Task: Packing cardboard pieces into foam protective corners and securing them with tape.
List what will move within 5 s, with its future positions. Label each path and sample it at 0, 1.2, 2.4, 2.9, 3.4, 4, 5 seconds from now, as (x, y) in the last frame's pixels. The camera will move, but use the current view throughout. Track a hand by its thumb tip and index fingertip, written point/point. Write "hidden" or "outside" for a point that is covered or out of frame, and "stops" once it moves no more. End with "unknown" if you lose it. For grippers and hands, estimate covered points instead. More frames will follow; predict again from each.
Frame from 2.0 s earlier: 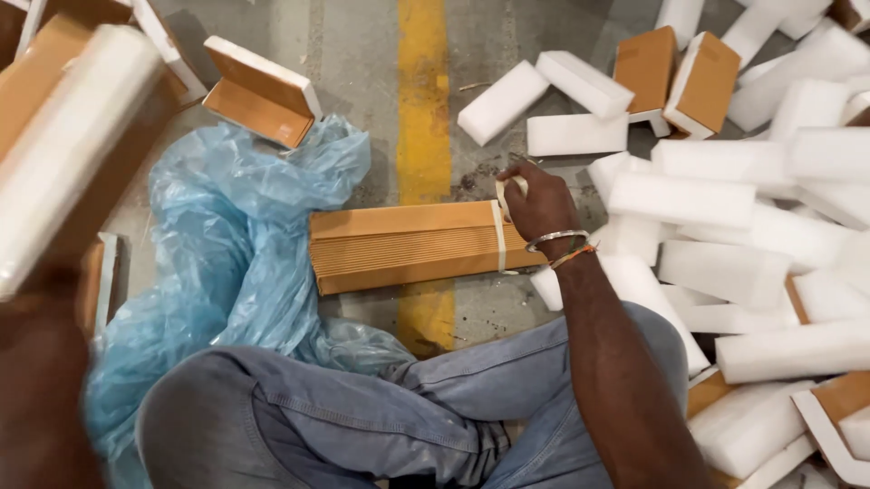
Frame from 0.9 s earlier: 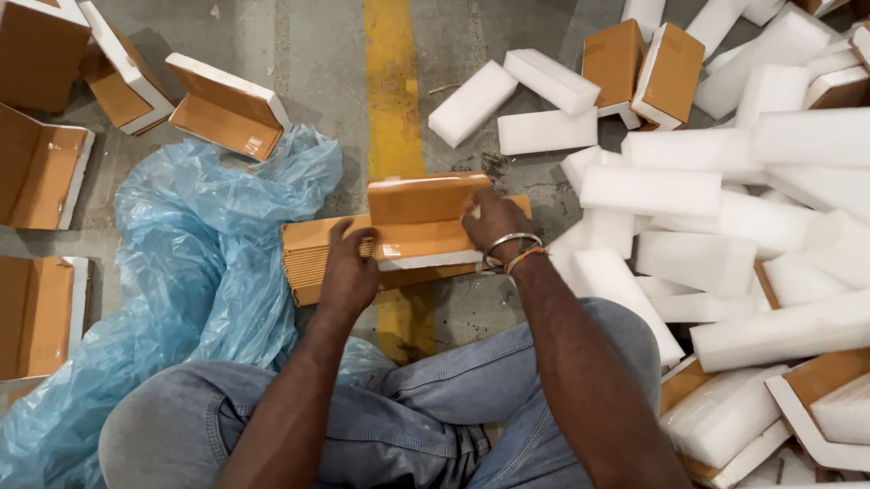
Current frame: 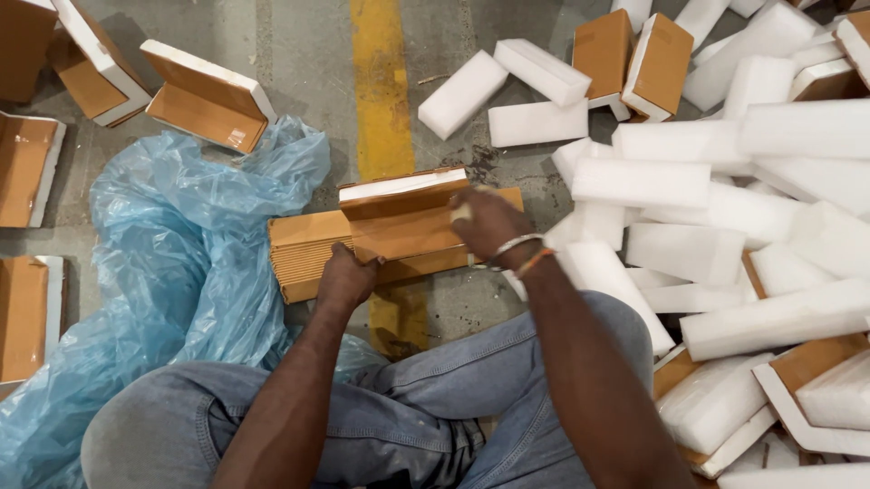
roll of clear tape: (465, 213) (564, 170) (501, 247) (506, 237) (492, 220) (487, 222) (476, 245)
cardboard and foam corner protector: (405, 215) (370, 230) (378, 220) (378, 220) (378, 220) (379, 205) (377, 212)
white foam block: (614, 292) (520, 212) (408, 199) (420, 235) (413, 233) (409, 231) (397, 246)
left hand: (382, 258)/(346, 255) (429, 252)/(410, 249) (368, 243)/(345, 203) (380, 274)/(353, 223) (370, 256)/(340, 223) (370, 248)/(354, 234) (364, 237)/(340, 231)
right hand: (463, 221)/(461, 204) (519, 194)/(564, 154) (488, 185)/(485, 214) (484, 225)/(499, 209) (478, 230)/(492, 207) (472, 221)/(482, 201) (452, 250)/(468, 218)

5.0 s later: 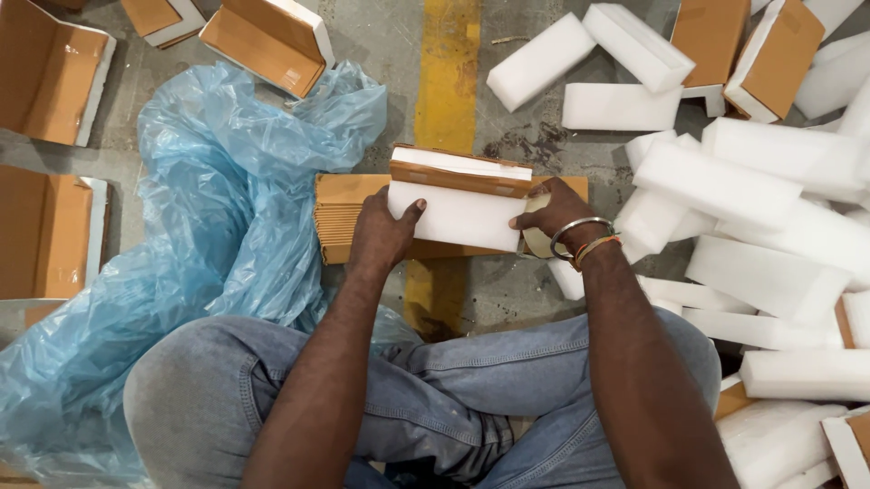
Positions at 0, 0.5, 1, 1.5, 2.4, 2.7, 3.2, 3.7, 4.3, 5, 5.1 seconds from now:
roll of clear tape: (538, 225) (539, 223) (584, 192) (481, 217) (554, 220) (556, 220) (540, 216) (536, 217) stops
left hand: (423, 202)/(397, 192) (424, 201)/(394, 191) (409, 175)/(373, 170) (465, 190)/(466, 184) (342, 174)/(324, 175) (357, 185)/(334, 184) (381, 193)/(358, 190) (361, 177)/(342, 176) (365, 171)/(346, 172) (385, 176)/(368, 175) (385, 176)/(368, 174)
right hand: (512, 228)/(532, 196) (521, 225)/(541, 189) (584, 150)/(581, 164) (476, 176)/(459, 154) (553, 216)/(551, 198) (554, 218)/(552, 198) (529, 220)/(544, 195) (521, 219)/(545, 207) (516, 223)/(542, 220) (518, 224)/(533, 199) (519, 225)/(534, 200)

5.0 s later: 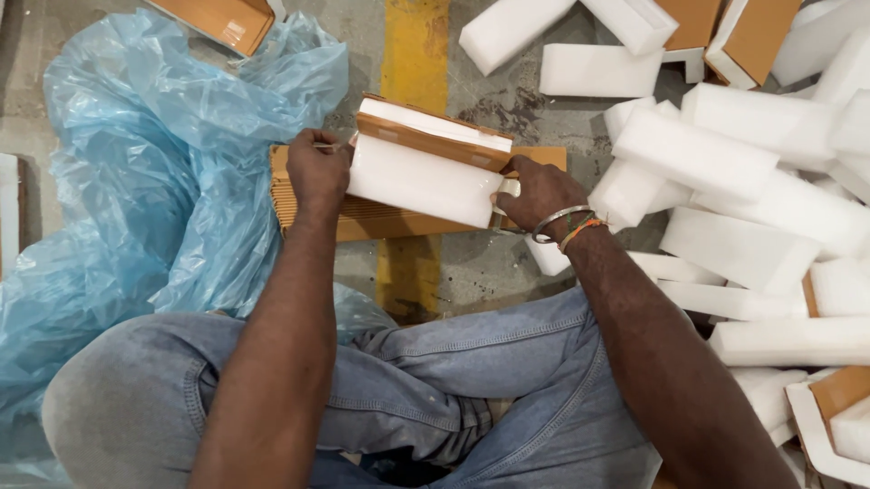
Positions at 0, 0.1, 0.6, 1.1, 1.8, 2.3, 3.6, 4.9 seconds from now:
roll of clear tape: (508, 196) (511, 197) (513, 197) (518, 198) (533, 195) (552, 192) (535, 143) (453, 230)
cardboard and foam corner protector: (434, 141) (436, 145) (447, 139) (457, 145) (439, 144) (452, 136) (499, 160) (404, 155)
white foam block: (423, 181) (427, 184) (436, 180) (446, 187) (437, 190) (451, 193) (445, 131) (421, 200)
left hand: (355, 147)/(335, 145) (355, 147)/(335, 144) (358, 112)/(352, 145) (402, 125)/(364, 157) (398, 147)/(387, 140) (384, 141)/(384, 126) (480, 179)/(422, 140) (336, 141)/(356, 140)
right hand: (498, 201)/(513, 174) (499, 202)/(513, 176) (499, 202)/(510, 179) (504, 203)/(514, 178) (520, 188)/(517, 170) (544, 139)/(551, 160) (583, 96)/(559, 93) (443, 204)/(437, 205)

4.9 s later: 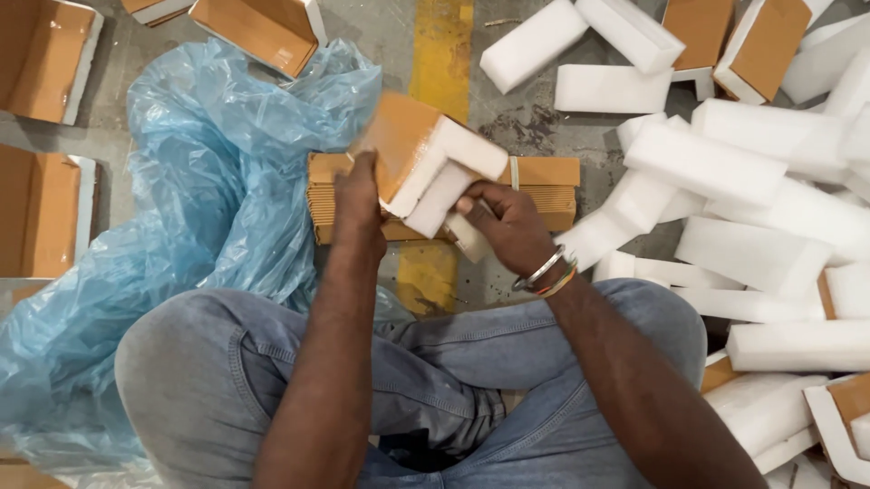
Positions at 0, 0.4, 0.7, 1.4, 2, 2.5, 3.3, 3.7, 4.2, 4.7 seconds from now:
roll of clear tape: (469, 231) (509, 211) (481, 197) (473, 238) (486, 224) (483, 234) hidden hidden hidden (488, 193)
cardboard and foam corner protector: (421, 156) (470, 134) (437, 144) (403, 151) (415, 146) (413, 146) (410, 134) (411, 142) (411, 141) (403, 132)
white foam block: (438, 198) (463, 166) (428, 198) (390, 188) (395, 180) (387, 176) (383, 165) (386, 176) (407, 181) (407, 169)
left hand: (363, 150)/(381, 149) (468, 186)/(428, 139) (409, 154)/(398, 158) (319, 163)/(349, 172) (463, 218)/(456, 184) (472, 215)/(479, 202) (464, 202)/(475, 190) (464, 210)/(470, 199) (368, 140)/(352, 135) (381, 153)/(361, 151)
right hand: (460, 206)/(454, 207) (505, 167)/(494, 168) (489, 174)/(472, 172) (457, 221)/(455, 220) (470, 209)/(485, 195) (472, 210)/(479, 204) (462, 282)/(464, 281) (447, 287)/(462, 284) (490, 232)/(497, 236) (483, 174)/(491, 161)

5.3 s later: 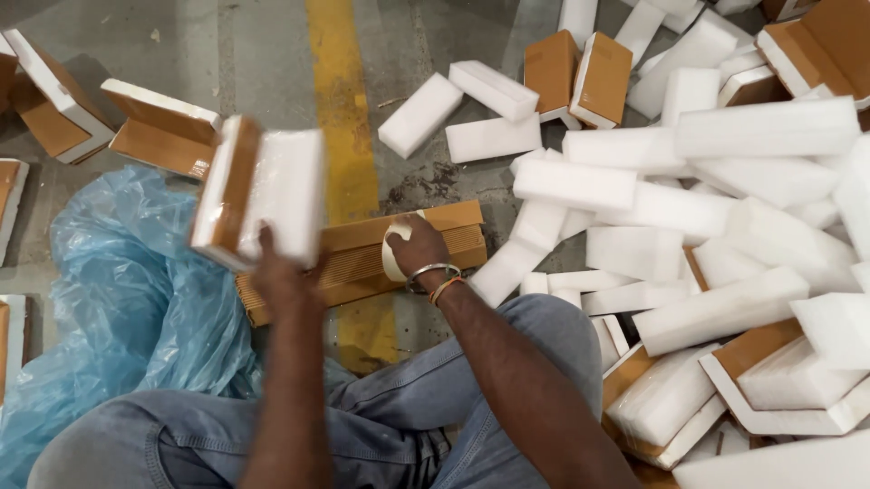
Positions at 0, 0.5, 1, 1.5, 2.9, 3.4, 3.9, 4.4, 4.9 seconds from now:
roll of clear tape: (400, 249) (398, 255) (528, 149) (617, 183) (529, 156) (504, 171) (494, 180) (473, 175) (444, 194)
cardboard and foam corner protector: (11, 340) (11, 340) (11, 340) (11, 340) (24, 278) (162, 259) (269, 244) (353, 232) (336, 241)
white foam block: (575, 185) (575, 185) (575, 185) (568, 195) (466, 144) (446, 154) (435, 168) (402, 186) (373, 215)
blue plastic bag: (143, 292) (143, 292) (143, 292) (143, 292) (113, 327) (114, 308) (115, 290) stops
left hand: (273, 230)/(276, 228) (632, 435)/(650, 413) (299, 288)/(294, 287) (219, 295)/(211, 288) outside unknown
right hand: (390, 231)/(400, 217) (385, 245)/(393, 225) (499, 177)/(489, 161) (575, 229)/(588, 196) (481, 192)/(509, 159) (452, 199)/(484, 163) (442, 205)/(473, 166) (430, 224)/(445, 179) (408, 249)/(407, 206)

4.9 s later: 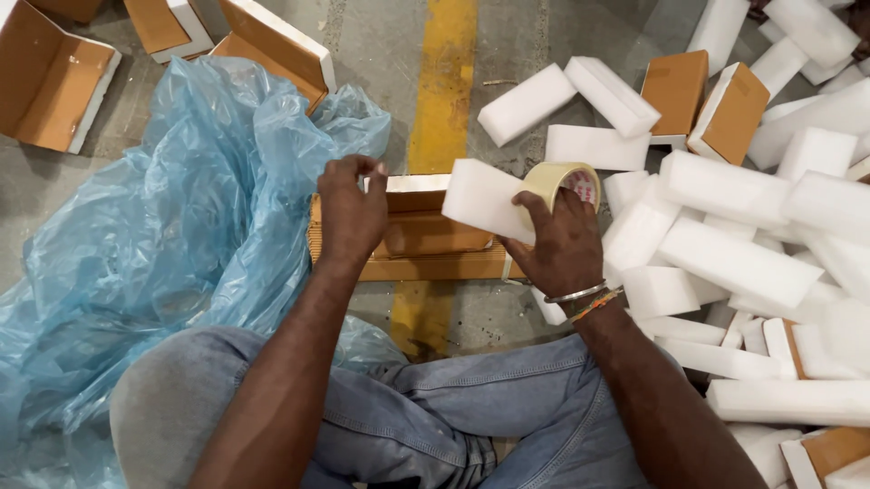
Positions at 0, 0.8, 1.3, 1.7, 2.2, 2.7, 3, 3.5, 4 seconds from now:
roll of clear tape: (560, 194) (532, 219) (522, 221) (520, 225) (528, 216) (529, 212) (544, 216) (542, 208) (526, 215)
cardboard and foam corner protector: (432, 215) (445, 190) stops
white foam block: (489, 200) (431, 228) (434, 226) (435, 227) (446, 220) (449, 224) (458, 223) (458, 221) (447, 226)
left hand: (387, 176)/(376, 156) (395, 217)/(366, 212) (395, 214)/(370, 217) (397, 215)/(371, 218) (395, 217)/(376, 212) (402, 224)/(385, 219) (400, 232)/(390, 204) (407, 248)/(398, 214) (402, 221)/(388, 216)
right hand: (501, 241)/(517, 197) (509, 224)/(532, 204) (506, 240)/(514, 203) (506, 235)/(515, 202) (516, 223)/(524, 204) (512, 217)/(522, 202) (527, 207)/(534, 194) (516, 221)/(530, 200) (506, 227)/(520, 202)

